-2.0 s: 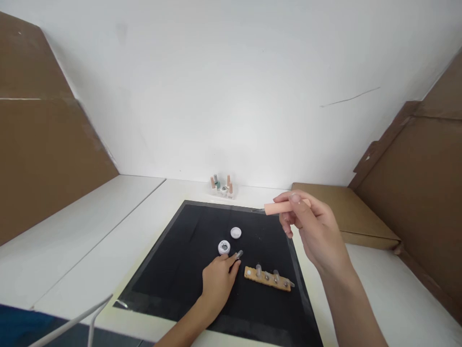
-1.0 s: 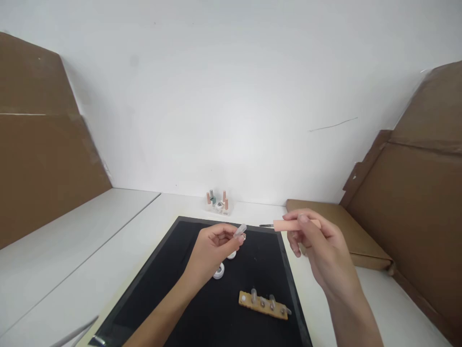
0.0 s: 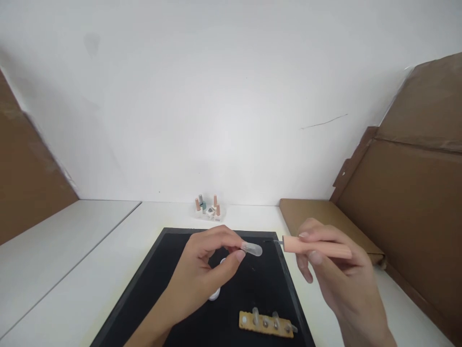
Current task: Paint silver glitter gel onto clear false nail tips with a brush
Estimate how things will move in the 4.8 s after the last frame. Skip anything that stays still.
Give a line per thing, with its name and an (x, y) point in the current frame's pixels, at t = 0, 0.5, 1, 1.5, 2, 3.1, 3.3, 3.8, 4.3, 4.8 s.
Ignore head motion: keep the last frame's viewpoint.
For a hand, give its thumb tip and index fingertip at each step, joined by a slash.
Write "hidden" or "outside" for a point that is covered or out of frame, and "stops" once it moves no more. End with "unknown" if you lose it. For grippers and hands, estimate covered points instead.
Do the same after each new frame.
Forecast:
peach-handled nail brush: (312, 247) (304, 264) (303, 268) (301, 270) (305, 270) (300, 265) (299, 264) (300, 268) (297, 266) (299, 263)
clear false nail tip on metal stand: (252, 249) (248, 252) (250, 251) (251, 248) (251, 252) (251, 255) (252, 257) (252, 255) (260, 261) (261, 262)
left hand: (242, 247)/(251, 255) (241, 248)/(250, 257) (242, 246)/(251, 252) (241, 245)/(251, 250) (238, 246)/(249, 249) (241, 251)/(248, 252) (241, 252)/(248, 254) (239, 251)/(248, 253) (247, 260)/(257, 265) (246, 264)/(262, 272)
right hand: (308, 251)/(302, 240) (304, 271)/(289, 267) (289, 267)/(280, 265) (290, 270)/(285, 267) (294, 268)/(287, 270) (288, 264)/(284, 261) (288, 264)/(284, 263) (291, 259)/(287, 265) (285, 257)/(287, 268) (286, 255)/(290, 267)

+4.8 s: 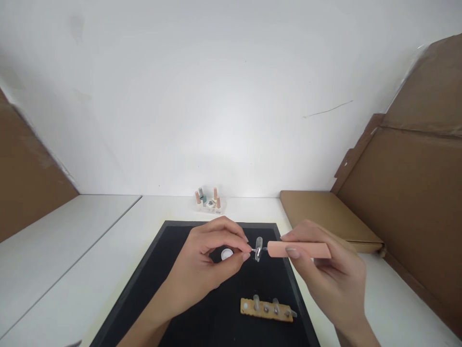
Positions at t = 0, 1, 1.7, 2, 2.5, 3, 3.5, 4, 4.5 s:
peach-handled nail brush: (296, 250) (306, 250) (296, 254) (299, 249) (293, 254) (300, 248) (295, 251) (296, 256) (301, 249)
clear false nail tip on metal stand: (258, 250) (249, 251) (250, 252) (249, 252) (252, 249) (249, 248) (251, 250) (248, 248) (246, 247)
left hand: (243, 251)/(258, 259) (239, 244)/(247, 243) (243, 242)/(251, 242) (241, 243)/(249, 242) (244, 240)/(252, 240) (240, 240)/(248, 240) (242, 241)/(250, 241) (240, 239)/(247, 239) (239, 240)/(244, 239)
right hand: (284, 242)/(287, 253) (298, 247)/(290, 243) (285, 250)/(283, 253) (288, 241)/(286, 247) (282, 250)/(279, 252) (290, 246)/(286, 248) (284, 248)/(281, 250) (288, 255)/(283, 255) (292, 246)/(287, 247)

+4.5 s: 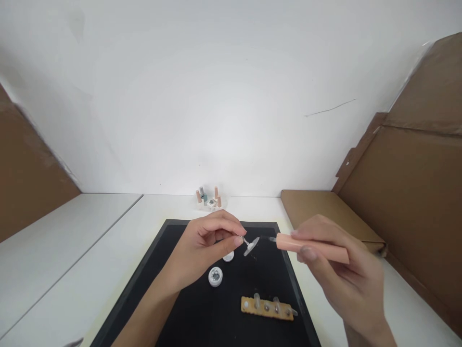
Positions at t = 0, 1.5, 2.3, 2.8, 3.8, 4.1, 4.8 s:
peach-handled nail brush: (307, 248) (301, 252) (320, 249) (325, 248) (321, 249) (315, 245) (310, 246)
clear false nail tip on metal stand: hidden hidden hidden (254, 253) (257, 281) (262, 290) (262, 290)
left hand: (243, 238)/(248, 238) (247, 229)/(251, 231) (258, 238)/(254, 241) (270, 259)/(269, 260) (264, 282)/(266, 273) (246, 257)/(248, 259) (202, 269)/(198, 274)
right hand: (297, 245)/(293, 245) (294, 253)/(290, 244) (307, 242)/(303, 245) (312, 241)/(309, 243) (308, 241)/(304, 245) (303, 239)/(299, 243) (298, 237)/(297, 248)

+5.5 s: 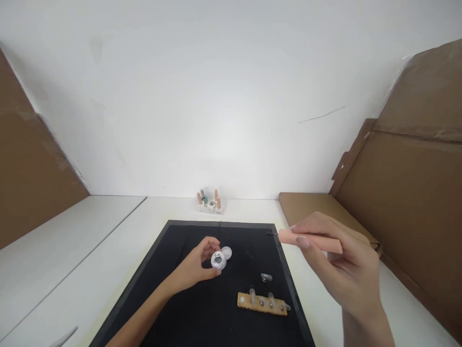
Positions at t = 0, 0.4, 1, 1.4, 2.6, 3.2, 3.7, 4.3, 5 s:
peach-handled nail brush: (306, 240) (303, 241) (321, 261) (324, 258) (277, 228) (286, 225) (320, 237) (295, 257) (294, 258)
small white jar of glitter gel: (218, 260) (251, 240) hidden hidden hidden hidden hidden hidden hidden
left hand: (220, 272)/(220, 249) (247, 258)/(248, 234) (247, 252)/(252, 223) (247, 239)/(253, 227) (254, 251)/(259, 232) (253, 235)/(258, 234) (240, 226)/(245, 237) (248, 222)/(249, 244) (249, 236)/(255, 224)
right hand: (297, 235)/(294, 243) (294, 236)/(292, 244) (308, 258)/(299, 253) (307, 260)/(303, 240) (281, 241)/(268, 243) (276, 233)/(273, 229) (303, 241)/(296, 230) (282, 255)/(270, 248) (286, 258)/(271, 248)

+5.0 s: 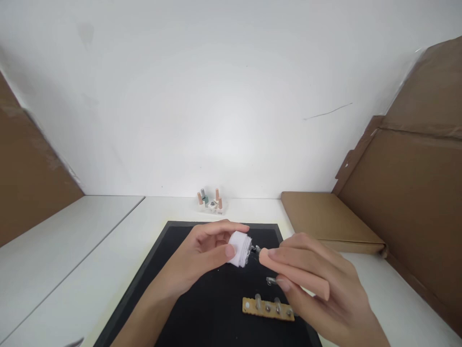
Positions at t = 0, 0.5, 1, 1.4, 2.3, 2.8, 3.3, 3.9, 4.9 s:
peach-handled nail brush: (292, 271) (290, 272) (291, 274) (284, 270) (279, 254) (284, 259) (283, 250) (285, 245) (326, 230)
small white jar of glitter gel: (239, 249) (239, 250) (237, 250) (239, 249) (244, 253) (244, 251) (246, 253) (248, 255) (225, 273)
left hand: (242, 245)/(251, 231) (240, 252)/(253, 229) (236, 252)/(252, 228) (240, 252)/(255, 228) (244, 258)/(257, 232) (246, 254)/(259, 232) (249, 260)/(260, 234) (249, 268)/(260, 238) (231, 289)/(228, 258)
right hand: (283, 269)/(265, 260) (280, 269)/(263, 262) (280, 274)/(265, 264) (274, 274)/(258, 263) (268, 258)/(267, 270) (274, 264)/(268, 271) (271, 253)/(271, 269) (277, 237)/(275, 263) (324, 220)/(323, 247)

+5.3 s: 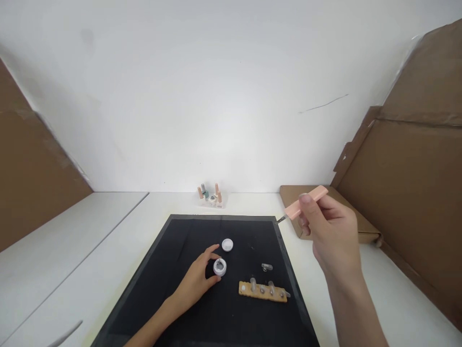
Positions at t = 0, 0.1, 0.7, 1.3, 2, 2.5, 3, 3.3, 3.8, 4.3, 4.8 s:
peach-handled nail brush: (304, 203) (304, 204) (313, 206) (319, 203) (314, 200) (306, 202) (285, 211) (273, 213) (277, 215) (284, 222) (282, 221)
clear false nail tip on metal stand: (267, 267) (267, 267) (267, 267) (269, 269) (270, 261) (245, 210) (242, 221) (240, 221) (241, 231) stops
left hand: (217, 277)/(221, 246) (214, 278)/(221, 246) (258, 272)/(259, 231) (266, 272)/(267, 232) (267, 264)/(274, 235) (246, 208)/(243, 209) (242, 215)/(243, 215) (236, 215)/(236, 214) (230, 220)/(232, 219) (229, 215)/(234, 217) (235, 216)/(239, 218)
right hand: (301, 192)/(299, 219) (299, 193)/(299, 220) (309, 195)/(309, 222) (314, 193)/(312, 218) (308, 191)/(307, 214) (299, 194)/(296, 217) (281, 214)/(271, 216) (268, 219)/(256, 212) (273, 223)/(260, 211) (274, 226)/(262, 225) (274, 226)/(261, 224)

